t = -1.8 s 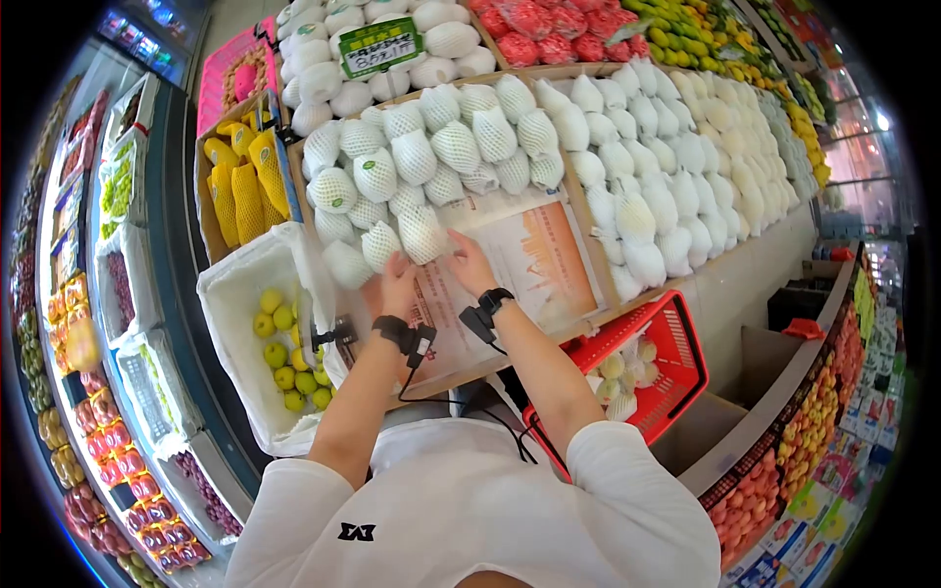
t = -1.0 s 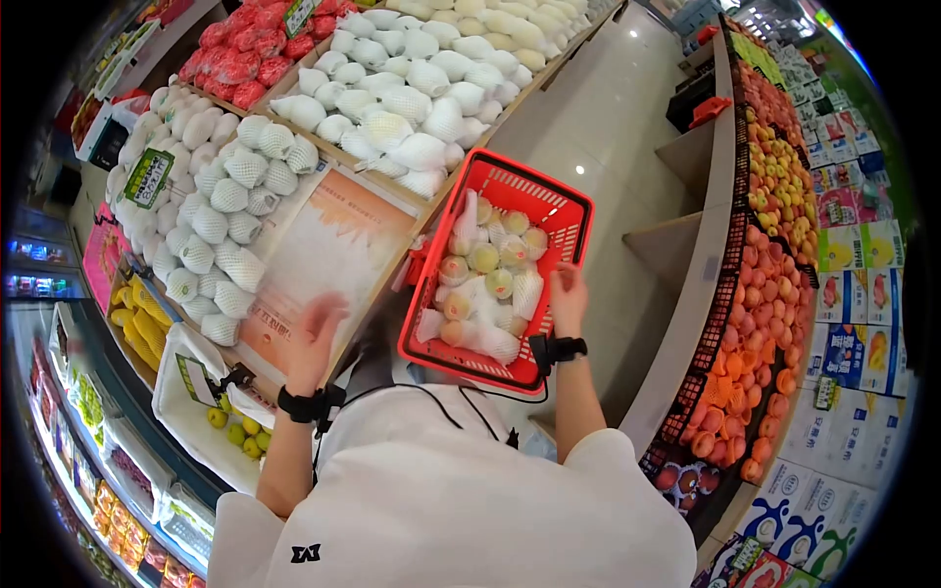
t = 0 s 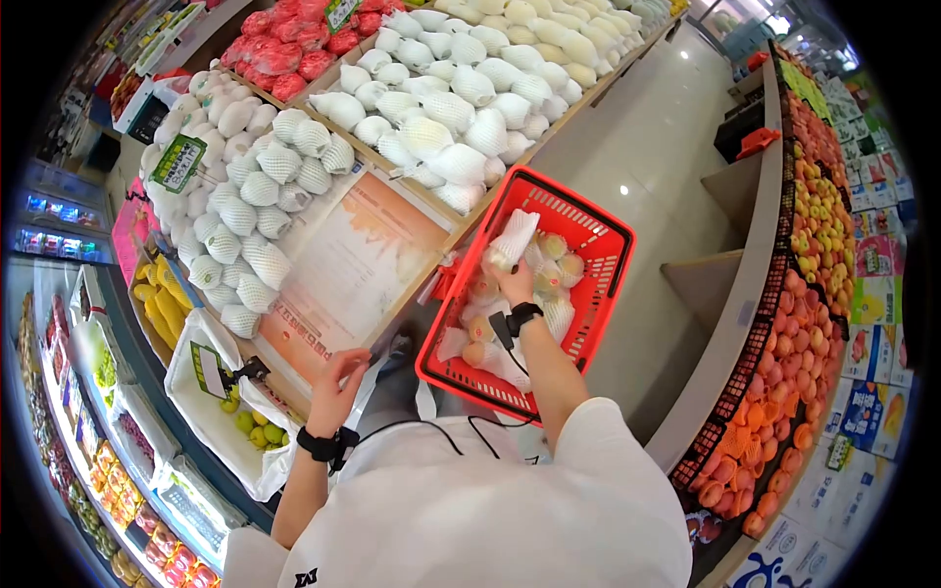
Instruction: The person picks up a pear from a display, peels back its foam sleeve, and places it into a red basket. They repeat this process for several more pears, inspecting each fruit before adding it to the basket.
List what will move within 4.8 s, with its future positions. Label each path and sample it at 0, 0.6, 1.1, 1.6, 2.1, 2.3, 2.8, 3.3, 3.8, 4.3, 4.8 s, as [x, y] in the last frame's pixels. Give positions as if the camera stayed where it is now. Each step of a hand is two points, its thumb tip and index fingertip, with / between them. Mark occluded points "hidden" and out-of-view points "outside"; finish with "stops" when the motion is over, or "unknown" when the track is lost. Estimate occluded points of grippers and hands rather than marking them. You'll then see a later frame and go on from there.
green pear in white foam sleeve: [507, 247] [455, 286] [377, 312] [355, 329] [384, 329] [387, 330] [380, 330] [367, 344] [355, 351] [305, 322] [305, 333]
left hand: [362, 366]/[365, 352] [433, 350]/[416, 270] [391, 353]/[368, 277] [368, 382]/[348, 290] [384, 386]/[376, 292] [386, 385]/[380, 291] [383, 382]/[373, 292] [377, 394]/[362, 306] [365, 400]/[354, 309] [294, 336]/[302, 276] [328, 365]/[303, 294]
right hand: [489, 261]/[504, 250] [470, 301]/[451, 283] [385, 344]/[397, 295] [510, 519]/[505, 499] [421, 571]/[420, 553] [418, 572]/[415, 555] [424, 574]/[420, 561] [449, 565]/[445, 557] [517, 499]/[512, 494] [338, 325]/[340, 297] [364, 337]/[365, 335]

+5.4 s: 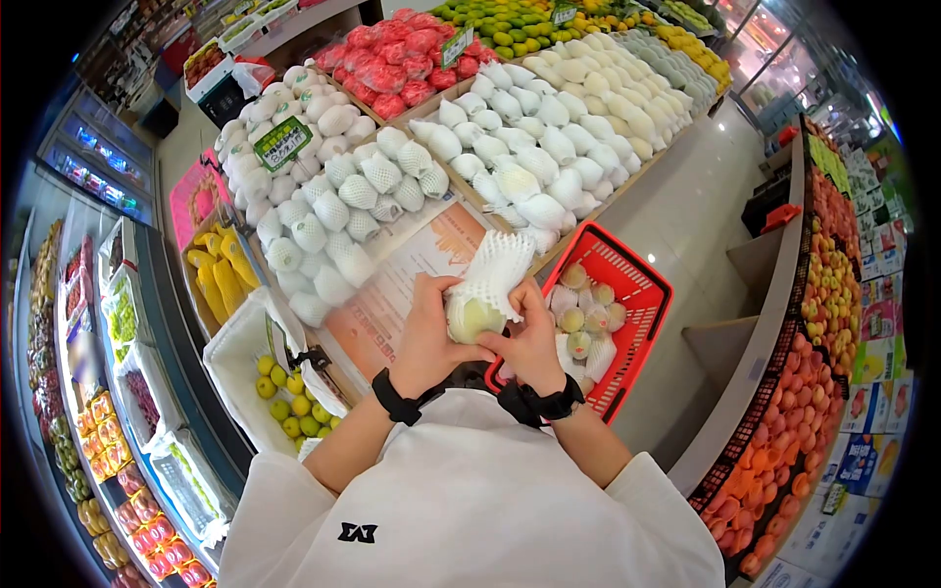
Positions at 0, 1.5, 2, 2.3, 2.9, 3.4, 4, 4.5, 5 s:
green pear in white foam sleeve: [479, 301] [489, 292] [485, 285] [474, 293] [463, 299] [451, 290] [431, 303] [417, 298] [377, 292]
left hand: [492, 345]/[456, 277] [453, 294]/[452, 291] [473, 302]/[465, 284] [476, 317]/[455, 281] [470, 331]/[446, 282] [449, 323]/[416, 283] [439, 328]/[391, 277] [418, 321]/[385, 272] [388, 331]/[336, 282]
right hand: [474, 326]/[514, 308] [466, 321]/[502, 281] [492, 305]/[508, 267] [500, 302]/[502, 266] [494, 303]/[489, 284] [456, 334]/[447, 324] [431, 347]/[462, 294] [446, 339]/[435, 301] [372, 329]/[386, 265]

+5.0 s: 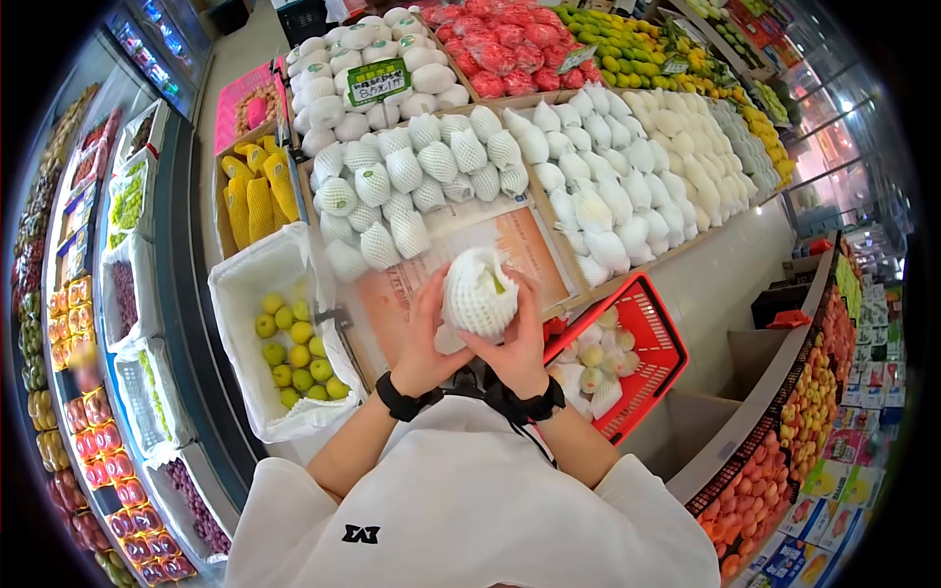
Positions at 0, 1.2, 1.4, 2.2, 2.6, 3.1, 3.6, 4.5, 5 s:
green pear in white foam sleeve: [479, 293] [438, 223] stops
green pear in white foam sleeve: [604, 395] [604, 395] [604, 395] [604, 395] [607, 371] [622, 353] [544, 350] [512, 347] [546, 317]
left hand: [478, 336]/[444, 269] [410, 311]/[406, 284] [430, 311]/[432, 285] [529, 380]/[541, 364] [505, 390]/[515, 372] [547, 375]/[555, 335] [553, 375]/[571, 330] [509, 412]/[538, 313] [543, 367]/[550, 291]
right hand: [464, 329]/[501, 270] [433, 237]/[454, 208] [445, 233]/[471, 208] [611, 371]/[629, 359] [609, 367]/[619, 348] [621, 377]/[641, 352] [599, 373]/[597, 339] [579, 361]/[588, 350] [571, 374]/[592, 363]

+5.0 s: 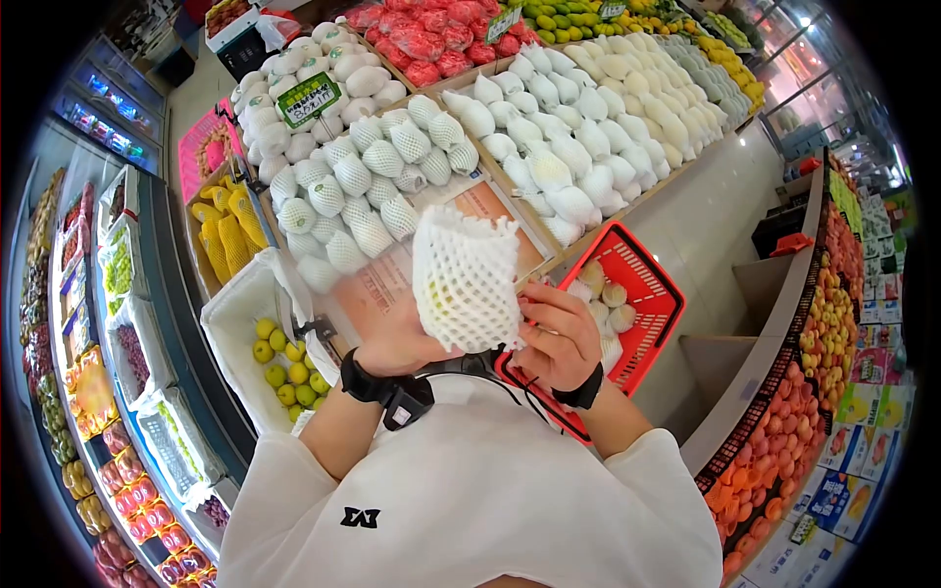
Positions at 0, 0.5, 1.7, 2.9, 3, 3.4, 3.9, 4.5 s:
green pear in white foam sleeve: [466, 284] [494, 261] [520, 258] [439, 206] [432, 202] [424, 197] [431, 203] [431, 203]
left hand: [460, 336]/[471, 256] [493, 310]/[450, 217] [480, 308]/[487, 298] [353, 284]/[348, 263] [339, 293]/[335, 273] [346, 309]/[340, 288] [448, 309]/[454, 288] [466, 339]/[472, 324]
right hand: [507, 338]/[521, 322] [486, 312]/[524, 250] [502, 290]/[555, 264] [432, 217]/[455, 196] [425, 213]/[448, 191] [421, 209]/[444, 185] [609, 240]/[611, 234] [575, 319]/[589, 299]

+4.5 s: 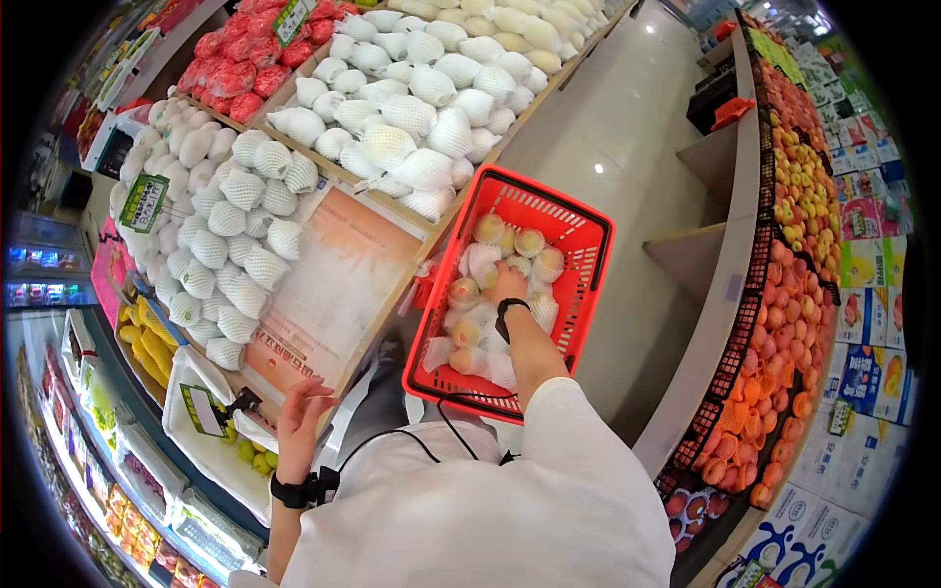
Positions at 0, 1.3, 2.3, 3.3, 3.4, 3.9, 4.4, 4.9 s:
green pear in white foam sleeve: [503, 279] [251, 425] [212, 415] [247, 361] [251, 358] [253, 337] [213, 373] [201, 385]
left hand: [319, 397]/[321, 377] [293, 476]/[265, 395] [223, 469]/[218, 392] [220, 398]/[208, 404] [225, 401]/[214, 406] [240, 392]/[234, 390] [218, 403]/[225, 346] [206, 425]/[212, 356]
right hand: [489, 289]/[498, 261] [260, 418]/[232, 418] [252, 452]/[219, 412] [248, 403]/[247, 333] [248, 395]/[253, 329] [255, 368]/[255, 303] [240, 382]/[202, 362] [253, 408]/[219, 413]

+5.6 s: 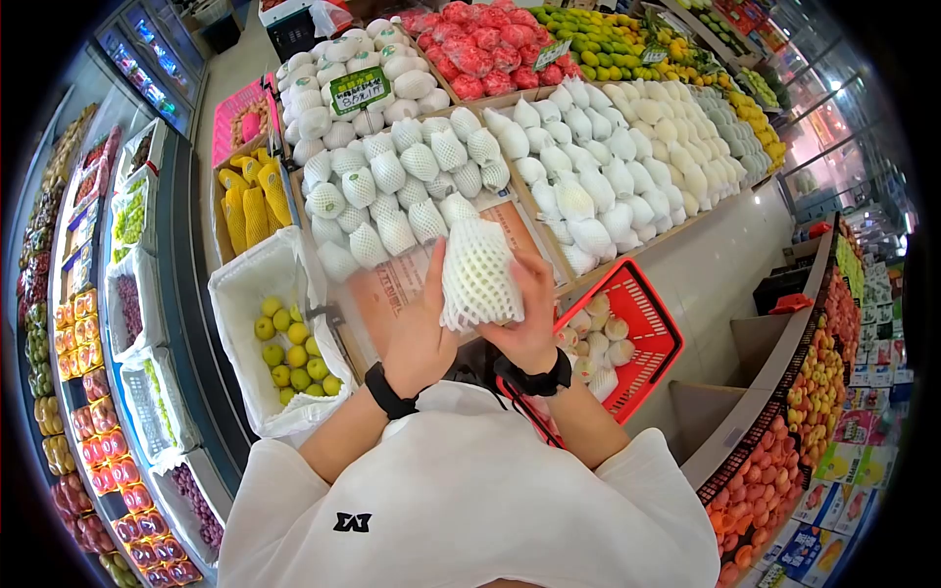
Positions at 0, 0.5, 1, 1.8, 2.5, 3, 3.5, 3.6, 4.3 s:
green pear in white foam sleeve: [478, 276] [504, 269] [471, 288] [487, 199] stops
green pear in white foam sleeve: hidden hidden hidden hidden hidden [586, 367] [589, 365] [596, 362] [578, 345]
left hand: [458, 311]/[434, 238] [476, 313]/[459, 242] [478, 322]/[458, 252] [407, 302]/[405, 275] [449, 305]/[456, 291] [502, 355]/[509, 341] [500, 374]/[508, 357] [502, 372]/[510, 354] [569, 376]/[576, 318]
right hand: [475, 314]/[510, 263] [503, 303]/[530, 262] [483, 336]/[509, 299] [483, 211]/[500, 186] [541, 235]/[551, 223] [598, 368]/[603, 360] [586, 371]/[599, 352] [589, 368]/[607, 350] [576, 357]/[596, 315]

